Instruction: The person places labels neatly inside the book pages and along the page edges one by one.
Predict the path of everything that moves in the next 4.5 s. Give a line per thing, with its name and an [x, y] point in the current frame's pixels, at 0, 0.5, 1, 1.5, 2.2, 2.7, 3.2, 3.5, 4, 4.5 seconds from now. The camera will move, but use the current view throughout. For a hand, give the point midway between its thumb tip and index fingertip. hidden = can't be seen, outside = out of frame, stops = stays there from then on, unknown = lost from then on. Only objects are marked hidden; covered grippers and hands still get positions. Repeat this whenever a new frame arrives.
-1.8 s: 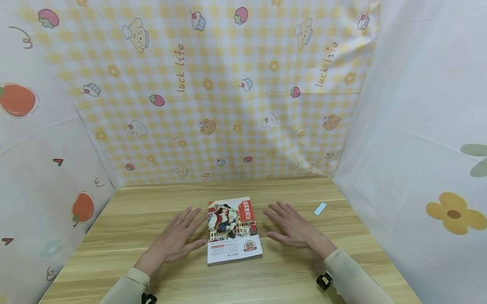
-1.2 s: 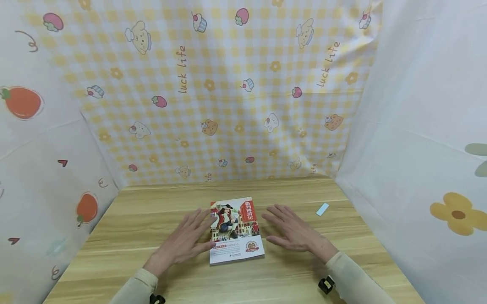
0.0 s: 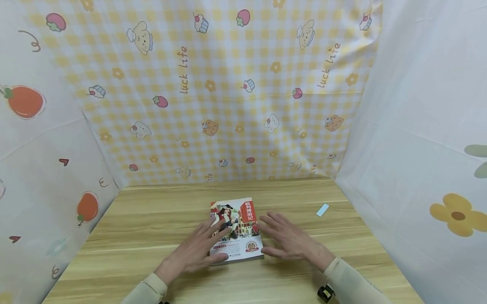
left hand: [226, 243] [232, 246] [235, 252] stops
right hand: [255, 239] [253, 242] [250, 249] [249, 253] stops

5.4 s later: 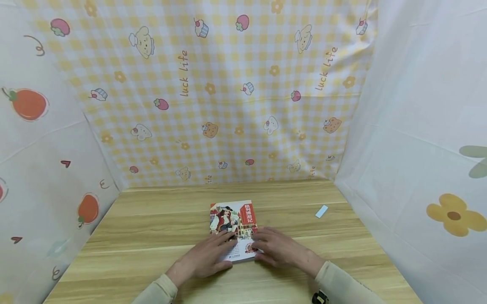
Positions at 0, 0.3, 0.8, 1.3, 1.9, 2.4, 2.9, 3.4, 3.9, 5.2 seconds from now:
right hand: [250, 254] [252, 254] [252, 254] [252, 250] [251, 248] [253, 242] [254, 235] [252, 244] [250, 247] [251, 249]

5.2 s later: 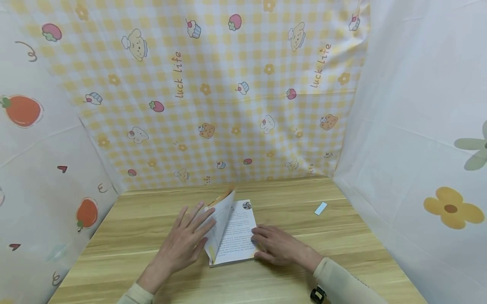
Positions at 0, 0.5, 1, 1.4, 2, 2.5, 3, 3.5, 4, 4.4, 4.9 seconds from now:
illustrated paperback book: [227, 230] [217, 230] stops
left hand: [207, 233] [199, 239] [203, 246] [208, 244] [212, 243] stops
right hand: [250, 248] [251, 248] [250, 249] [250, 250] [250, 249] [250, 250] [251, 249] [256, 241] [265, 233] [276, 228] [287, 223]

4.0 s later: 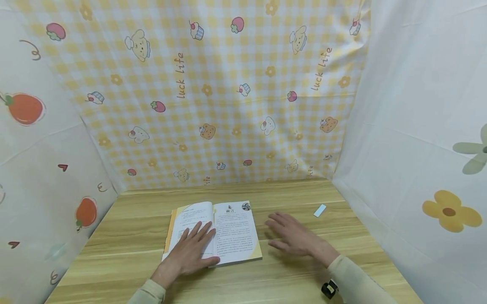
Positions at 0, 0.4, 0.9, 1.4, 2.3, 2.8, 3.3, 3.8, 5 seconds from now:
right hand: [265, 234] [276, 229] [286, 224] [304, 219] [316, 210] [319, 208] [320, 209] [318, 212] [314, 210]

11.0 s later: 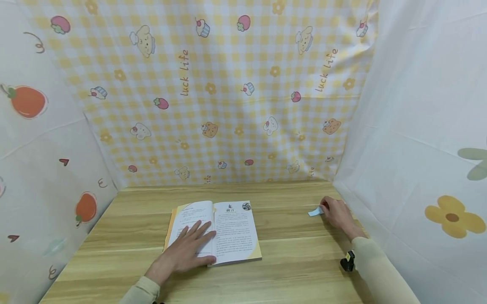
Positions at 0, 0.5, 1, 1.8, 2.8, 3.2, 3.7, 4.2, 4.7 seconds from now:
right hand: [320, 207] [318, 208] [316, 212] [314, 213] [315, 210] [315, 210] [314, 213] stops

